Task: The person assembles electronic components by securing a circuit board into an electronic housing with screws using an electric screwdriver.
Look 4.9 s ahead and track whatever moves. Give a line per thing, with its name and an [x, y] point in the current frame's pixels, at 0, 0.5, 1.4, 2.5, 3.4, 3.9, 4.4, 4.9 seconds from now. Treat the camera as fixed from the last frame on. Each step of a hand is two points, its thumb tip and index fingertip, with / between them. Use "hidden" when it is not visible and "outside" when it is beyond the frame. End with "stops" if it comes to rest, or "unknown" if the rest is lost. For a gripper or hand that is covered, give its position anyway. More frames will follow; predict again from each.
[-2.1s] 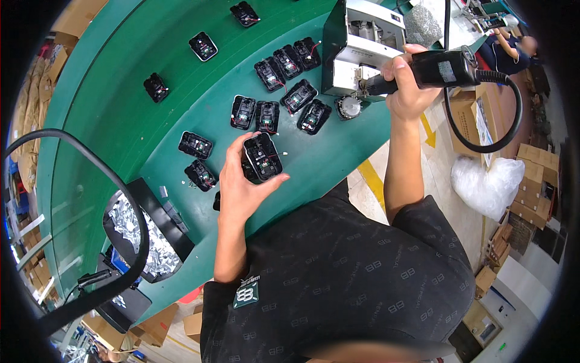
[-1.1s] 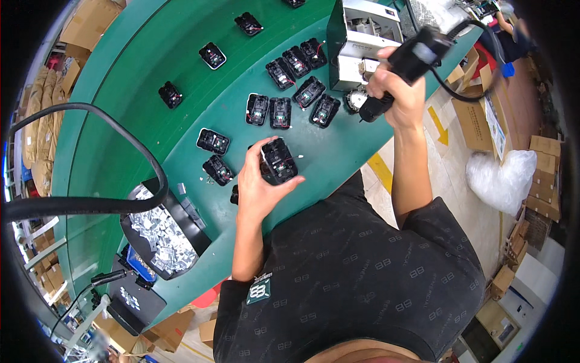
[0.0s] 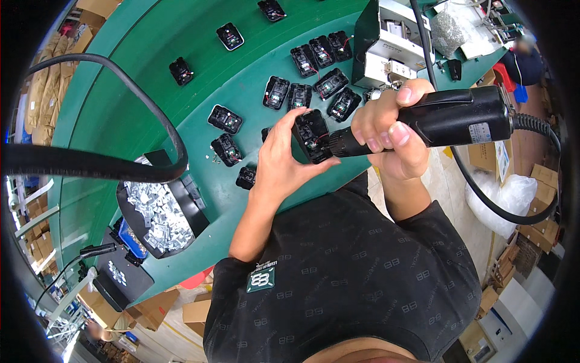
black electric screwdriver: [424, 123] [409, 125] [445, 71] [426, 44] [431, 157] [428, 152] [434, 146] [473, 95]
black housing with circuit board: [314, 136] [307, 140] [271, 139] stops
black housing with circuit board: [181, 71] [181, 71] [181, 71] [168, 79] [320, 155] [321, 153] [322, 155] [315, 157]
left hand: [334, 160]/[305, 107] [331, 161]/[298, 114] [185, 143]/[151, 134] [187, 85]/[157, 70] [336, 178]/[318, 125] [337, 177]/[320, 122] [338, 178]/[324, 127] [327, 182]/[309, 135]
right hand: [396, 133]/[404, 99] [370, 144]/[385, 115] [421, 59]/[431, 47] [404, 41]/[406, 31] [394, 177]/[413, 134] [391, 166]/[405, 128] [376, 161]/[400, 131] [463, 81]/[471, 61]

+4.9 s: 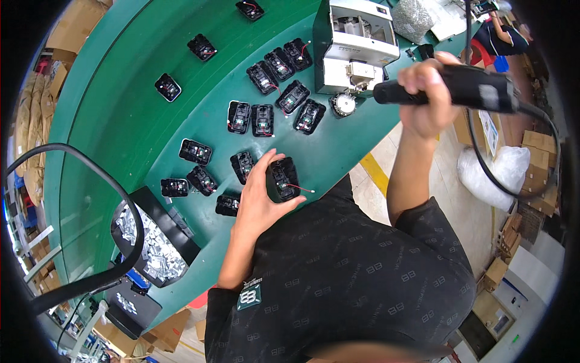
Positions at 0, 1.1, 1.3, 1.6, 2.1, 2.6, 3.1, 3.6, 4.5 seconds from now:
black electric screwdriver: [444, 89] [380, 36] [381, 36] [432, 102] [382, 163] [379, 161] [373, 176] [425, 94] [408, 62]
black housing with circuit board: [285, 179] [283, 180] [283, 181] [286, 177] [284, 166] [285, 166] [279, 168] [215, 177] [223, 174]
left hand: [303, 198]/[277, 155] [304, 199]/[273, 157] [303, 201]/[270, 158] [306, 192]/[274, 150] [309, 181]/[274, 138] [310, 180]/[276, 137] [305, 179]/[269, 142] [236, 181]/[201, 160] [162, 137]/[129, 115]
right hand: [431, 76]/[439, 50] [352, 41]/[355, 26] [355, 41]/[360, 26] [428, 95]/[424, 62] [362, 180]/[359, 129] [345, 175]/[351, 130] [337, 194]/[357, 162] [416, 85]/[425, 56] [390, 65]/[393, 40]

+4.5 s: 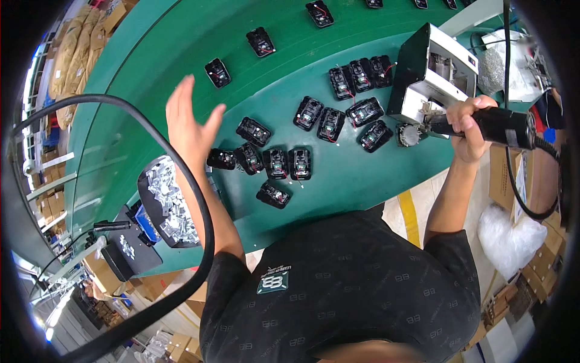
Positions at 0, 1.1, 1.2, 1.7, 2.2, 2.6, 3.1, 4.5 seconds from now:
black electric screwdriver: [480, 125] [482, 213] [481, 243] [425, 250] [422, 246] [438, 248] [485, 141] [464, 216]
white-rimmed black housing with circuit board: [217, 73] [330, 190] [342, 198] [345, 201] [345, 203] [354, 195] [344, 171] [343, 177]
left hand: [221, 109]/[191, 77] [339, 207]/[330, 163] [349, 212]/[343, 172] [354, 215]/[347, 173] [352, 215]/[349, 176] [356, 211]/[358, 168] [349, 194]/[337, 146] [354, 195]/[335, 146]
right hand: [464, 121]/[475, 99] [483, 216]/[501, 187] [489, 252]/[516, 226] [386, 255]/[412, 226] [368, 249]/[396, 230] [411, 268]/[438, 239] [470, 121]/[485, 110] [444, 224]/[467, 185]

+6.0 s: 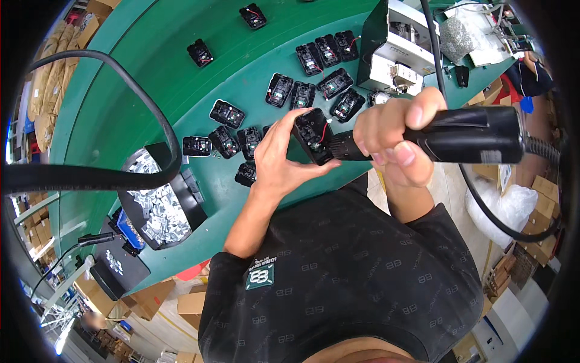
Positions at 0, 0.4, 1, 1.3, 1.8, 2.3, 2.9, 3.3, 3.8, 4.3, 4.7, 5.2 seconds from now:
black electric screwdriver: [428, 138] [432, 144] [429, 147] [430, 149] [428, 157] [400, 126] [476, 99] [452, 82] [446, 75] [442, 58] [438, 50] [475, 146]
white-rimmed black housing with circuit board: [314, 136] [321, 142] [322, 146] [323, 147] [331, 157] [328, 153] [211, 158] [217, 176] stops
black housing with circuit board: [200, 53] [200, 53] [200, 53] [200, 53] [200, 53] [200, 53] [200, 53] [200, 53] [200, 53] [186, 54] [194, 59] [308, 143]
left hand: [335, 159]/[308, 111] [338, 162]/[315, 113] [339, 167]/[318, 116] [340, 167]/[318, 115] [343, 176]/[331, 126] [338, 173]/[325, 127] [229, 172]/[197, 149] [231, 184]/[198, 162] [195, 84]/[162, 61] [193, 81]/[172, 56] [194, 72]/[173, 56] [323, 164]/[295, 110]
right hand: [401, 153]/[417, 116] [409, 169]/[425, 122] [422, 168]/[438, 121] [424, 168]/[441, 115] [372, 182]/[397, 147] [359, 153]/[356, 95] [465, 91]/[476, 63] [428, 67]/[442, 55] [423, 62]/[436, 47] [420, 48]/[427, 36] [414, 42]/[421, 32] [477, 150]/[499, 103]

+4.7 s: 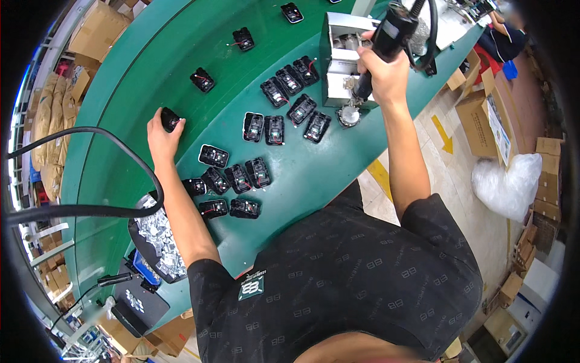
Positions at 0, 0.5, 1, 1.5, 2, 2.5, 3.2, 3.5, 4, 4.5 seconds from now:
black electric screwdriver: [383, 50] [417, 133] [361, 164] [356, 154] [356, 158] [375, 159] [391, 66] [388, 60] [366, 84] [360, 199]
black housing with circuit board: [169, 120] [273, 170] [290, 173] [289, 170] [290, 174] [303, 176] [296, 178] [294, 198] [280, 200] [279, 192]
left hand: [181, 121]/[160, 109] [299, 185]/[261, 144] [313, 190]/[285, 146] [313, 190]/[281, 140] [312, 192]/[288, 148] [318, 195]/[304, 156] [315, 203]/[286, 154] [314, 215]/[285, 176] [304, 210]/[270, 179] [307, 199]/[270, 168]
right hand: [359, 50]/[363, 38] [419, 135]/[431, 80] [344, 187]/[358, 143] [327, 174]/[339, 135] [309, 185]/[329, 154] [360, 188]/[360, 143] [361, 70]/[365, 48] [366, 64]/[363, 42] [347, 89]/[347, 74] [364, 222]/[373, 181]

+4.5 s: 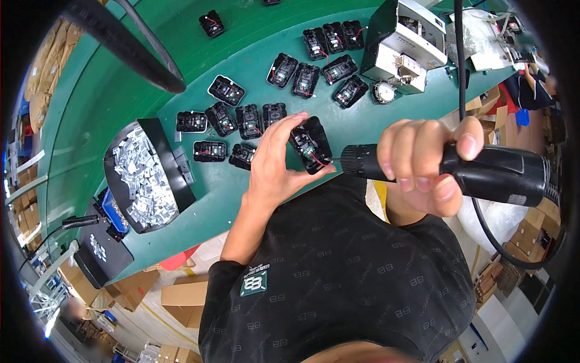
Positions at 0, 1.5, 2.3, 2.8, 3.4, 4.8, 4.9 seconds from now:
black electric screwdriver: [449, 169] [369, 145] [467, 124] [452, 77] [455, 78] [443, 148] [443, 147]
black housing with circuit board: [311, 144] [273, 146] [222, 188] stops
black housing with circuit board: [211, 24] [211, 24] [211, 24] [211, 24] [196, 35] [322, 134] [321, 133]
left hand: [327, 162]/[302, 115] [303, 164]/[265, 118] [237, 205]/[189, 185] [204, 65]/[167, 32] [210, 48]/[183, 28] [337, 159]/[318, 104] [338, 158]/[317, 102]
right hand: [442, 196]/[471, 152] [357, 172]/[370, 126] [467, 112]/[480, 99] [429, 60]/[445, 51] [430, 74]/[448, 55] [406, 164]/[433, 114] [410, 165]/[435, 117]

